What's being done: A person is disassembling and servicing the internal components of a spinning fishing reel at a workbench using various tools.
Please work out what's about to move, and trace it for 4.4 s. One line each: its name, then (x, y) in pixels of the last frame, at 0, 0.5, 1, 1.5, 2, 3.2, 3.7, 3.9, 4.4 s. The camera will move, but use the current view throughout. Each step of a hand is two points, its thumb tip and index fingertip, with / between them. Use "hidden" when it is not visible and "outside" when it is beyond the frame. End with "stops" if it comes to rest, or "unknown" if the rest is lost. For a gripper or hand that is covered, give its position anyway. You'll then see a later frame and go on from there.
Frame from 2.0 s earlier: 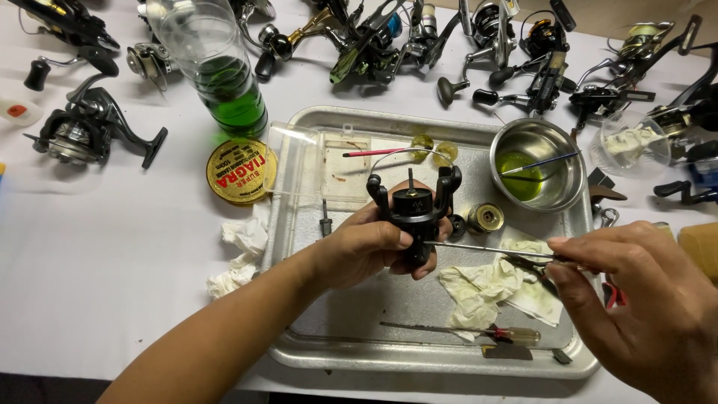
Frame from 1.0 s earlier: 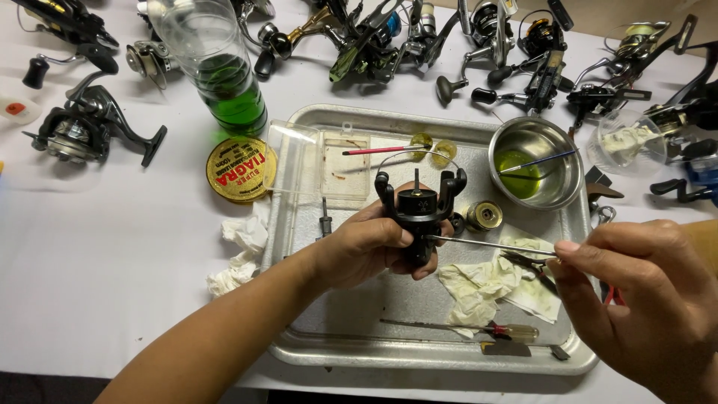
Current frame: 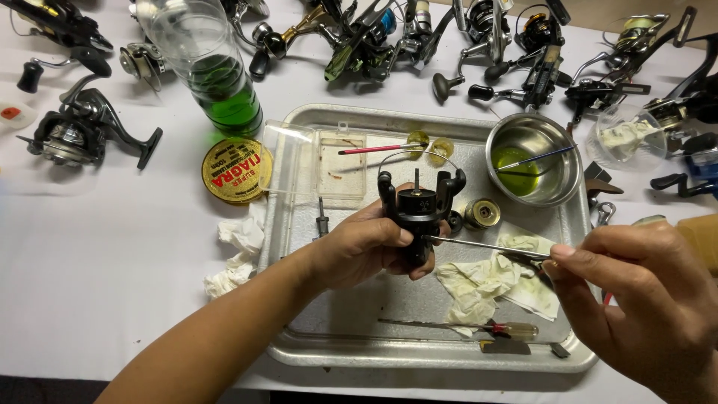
black spinning reel body: (417, 218) (420, 221) (422, 221) (424, 223) (429, 228) (407, 206) (413, 207) stops
screwdriver with pink-red handle: (530, 254) (532, 255) (527, 257) (525, 265) (522, 272) (542, 245) (529, 251) (526, 250) (516, 251)
left hand: (407, 243)/(432, 214) (412, 248)/(436, 228) (414, 250)/(430, 229) (412, 253)/(433, 228) (420, 257)/(437, 213) (404, 226)/(449, 209) (405, 235)/(448, 231) (412, 232)/(456, 223) (414, 236)/(450, 228)
right hand: (557, 263)/(566, 254) (560, 266)/(569, 245) (541, 281)/(572, 252) (540, 288)/(547, 250) (543, 286)/(535, 270) (566, 254)/(561, 232) (540, 255)/(539, 241) (540, 255)/(537, 241) (531, 262)/(530, 246)

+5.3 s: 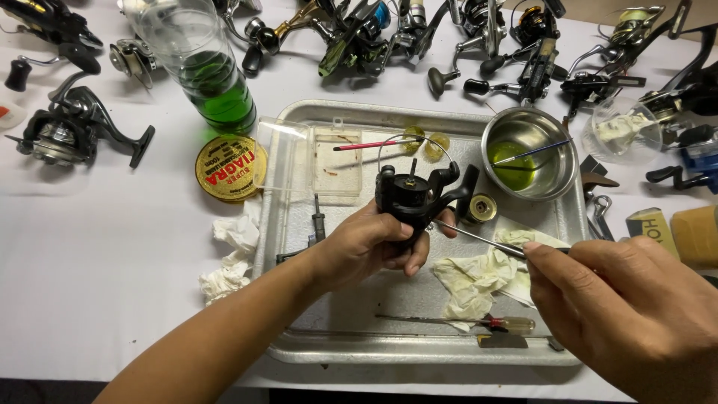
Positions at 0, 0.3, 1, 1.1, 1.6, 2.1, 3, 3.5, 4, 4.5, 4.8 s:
black spinning reel body: (412, 202) (413, 203) (416, 203) (416, 203) (413, 200) (408, 204) (400, 196) (404, 198) (406, 204) (410, 214) (387, 190)
screwdriver with pink-red handle: (516, 251) (514, 251) (515, 255) (515, 255) (506, 257) (493, 248) (504, 243) (497, 245) (493, 250) (494, 255) (486, 233)
left hand: (411, 234)/(450, 225) (413, 234)/(448, 227) (411, 238)/(444, 223) (412, 237)/(445, 221) (416, 236)/(426, 208) (414, 232)/(417, 208) (400, 233)/(416, 203) (409, 238)/(411, 205) (411, 241)/(415, 208) (409, 238)/(417, 201) (397, 229)/(395, 194)
right hand: (536, 265)/(538, 249) (531, 269)/(533, 249) (527, 266)/(529, 250) (527, 266)/(530, 248) (511, 275)/(521, 252) (504, 266)/(500, 243) (520, 260)/(516, 245) (513, 260)/(508, 247) (502, 273)/(503, 246) (504, 266)/(491, 250) (499, 247)/(486, 237)

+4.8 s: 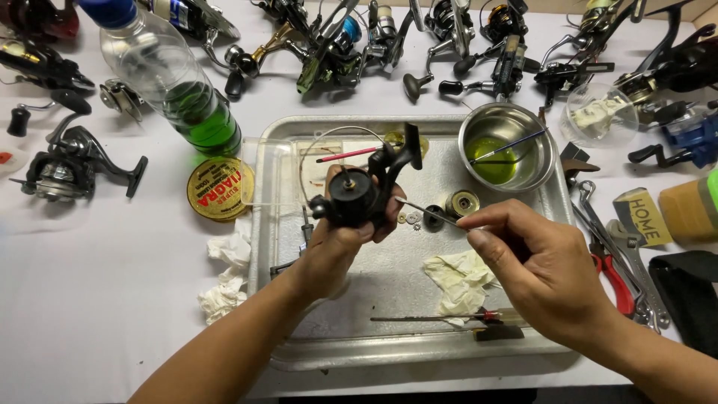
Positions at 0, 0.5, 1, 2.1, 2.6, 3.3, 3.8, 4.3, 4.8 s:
black spinning reel body: (359, 193) (351, 185) (371, 202) (404, 198) (401, 200) (402, 205) (406, 202) stops
screwdriver with pink-red handle: (460, 224) (445, 295) (458, 299) stops
left hand: (372, 228)/(367, 196) (345, 182)/(390, 161) (330, 181)/(390, 193) (297, 181)/(296, 183) (310, 165)/(325, 172) (318, 167)/(334, 185) (238, 183)/(249, 189) (318, 259)/(298, 250) (299, 258)/(291, 227)
right hand: (475, 237)/(463, 229) (458, 295)/(445, 288) (447, 216)/(444, 157) (468, 187)/(460, 180) (466, 188)/(460, 181) (469, 185)/(460, 180) (472, 185)/(463, 182) (475, 187)/(466, 182) (479, 182)/(468, 179)

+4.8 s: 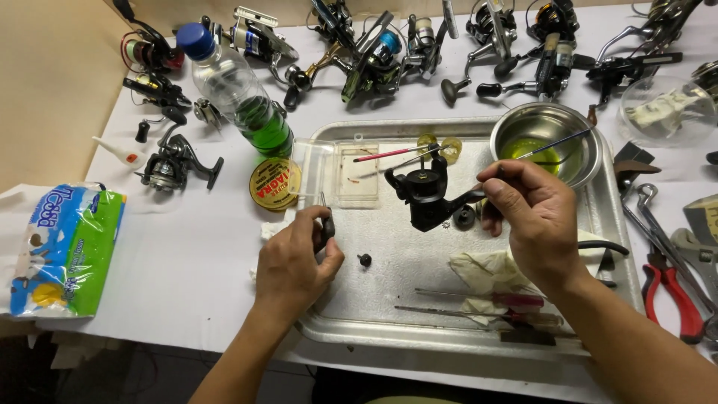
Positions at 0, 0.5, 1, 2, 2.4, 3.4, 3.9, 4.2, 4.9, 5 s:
black spinning reel body: (425, 196) (418, 188) (414, 192) (412, 182) (409, 185) (417, 184) (419, 183) (416, 185) (422, 180) (424, 180)
reel crank handle: (325, 230) (365, 262) (359, 236) (366, 236) (371, 255) (366, 237) (364, 241) (366, 242) (376, 235) (371, 233)
left hand: (328, 243)/(323, 216) (356, 260)/(369, 235) (368, 239)/(370, 222) (374, 242)/(369, 231) (374, 231)/(377, 228) (373, 235)/(375, 225) (375, 239)/(375, 230) (378, 236)/(378, 232) (389, 232)/(386, 226) (388, 237)/(383, 224)
right hand: (491, 179)/(482, 176) (481, 188)/(476, 184) (474, 198)/(471, 193) (453, 236)/(462, 224) (447, 242)/(456, 237) (470, 221)/(472, 210) (477, 203)/(477, 199) (473, 209)/(473, 202) (462, 235)/(471, 223) (460, 239)/(471, 227)

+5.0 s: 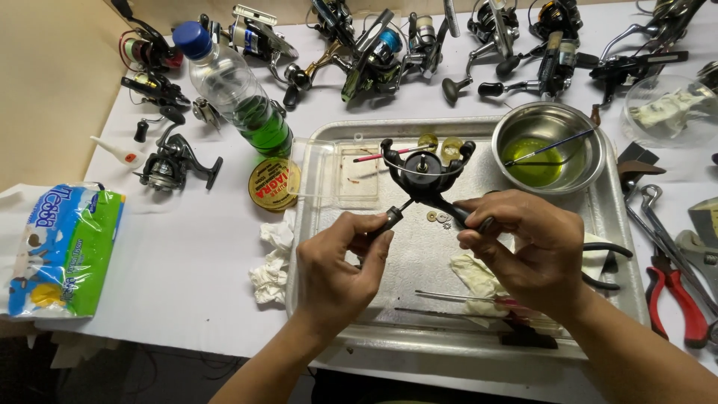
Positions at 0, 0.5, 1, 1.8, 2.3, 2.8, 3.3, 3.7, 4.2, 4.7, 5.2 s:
black spinning reel body: (425, 180) (427, 182) (400, 204) (314, 195) (357, 161) (383, 194) (400, 209) (394, 211) (401, 221) (402, 220) (408, 220)
reel crank handle: (371, 233) (372, 234) (382, 253) (323, 271) (351, 230) (365, 255) (368, 262) (363, 260) (367, 264) (367, 267) (365, 271)
small black handle screw cap: hidden hidden hidden (365, 260) (439, 223) (449, 205) (444, 217) (440, 217) (434, 224) stops
left hand: (389, 237)/(384, 225) (388, 232)/(378, 226) (404, 247)/(379, 193) (305, 197)/(340, 167) (347, 132)/(384, 141) (387, 165)/(410, 184) (413, 181)/(417, 202) (407, 193)/(425, 195) (407, 224)/(432, 203) (407, 226)/(432, 201) (412, 217)/(430, 203)
right hand: (462, 240)/(474, 227) (453, 253)/(469, 240) (453, 255)/(459, 239) (359, 276)/(359, 267) (439, 226)/(430, 225) (449, 215)/(447, 204) (451, 226)/(444, 210) (448, 226)/(439, 218) (433, 235)/(437, 227) (434, 231)/(435, 232) (432, 244)/(432, 219)

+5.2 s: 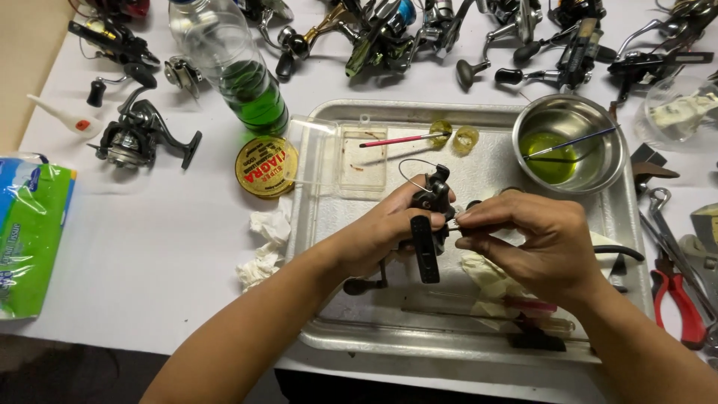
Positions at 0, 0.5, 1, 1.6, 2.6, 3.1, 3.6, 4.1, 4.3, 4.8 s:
black spinning reel body: (430, 220) (437, 222) (428, 215) (430, 219) (431, 217) (430, 220) (446, 217) (439, 214) (436, 211) (439, 216)
small black handle screw cap: (461, 229) (461, 231) (457, 223) (457, 223) (460, 228) (460, 229) (473, 220) (465, 225) stops
left hand: (440, 219)/(452, 202) (449, 223)/(451, 202) (444, 205)/(436, 203) (445, 208)/(438, 208) (449, 207)/(438, 207) (447, 209)/(438, 208) (448, 204)/(451, 219) (438, 198)/(448, 224) (434, 193)/(447, 219) (440, 200)/(441, 226)
right hand: (457, 249)/(461, 222) (465, 220)/(473, 239) (458, 239)/(458, 216) (460, 233)/(461, 215) (462, 221)/(472, 239) (465, 223)/(470, 233) (472, 215)/(478, 232) (470, 218)/(471, 235) (468, 234)/(465, 215) (467, 225)/(467, 232)

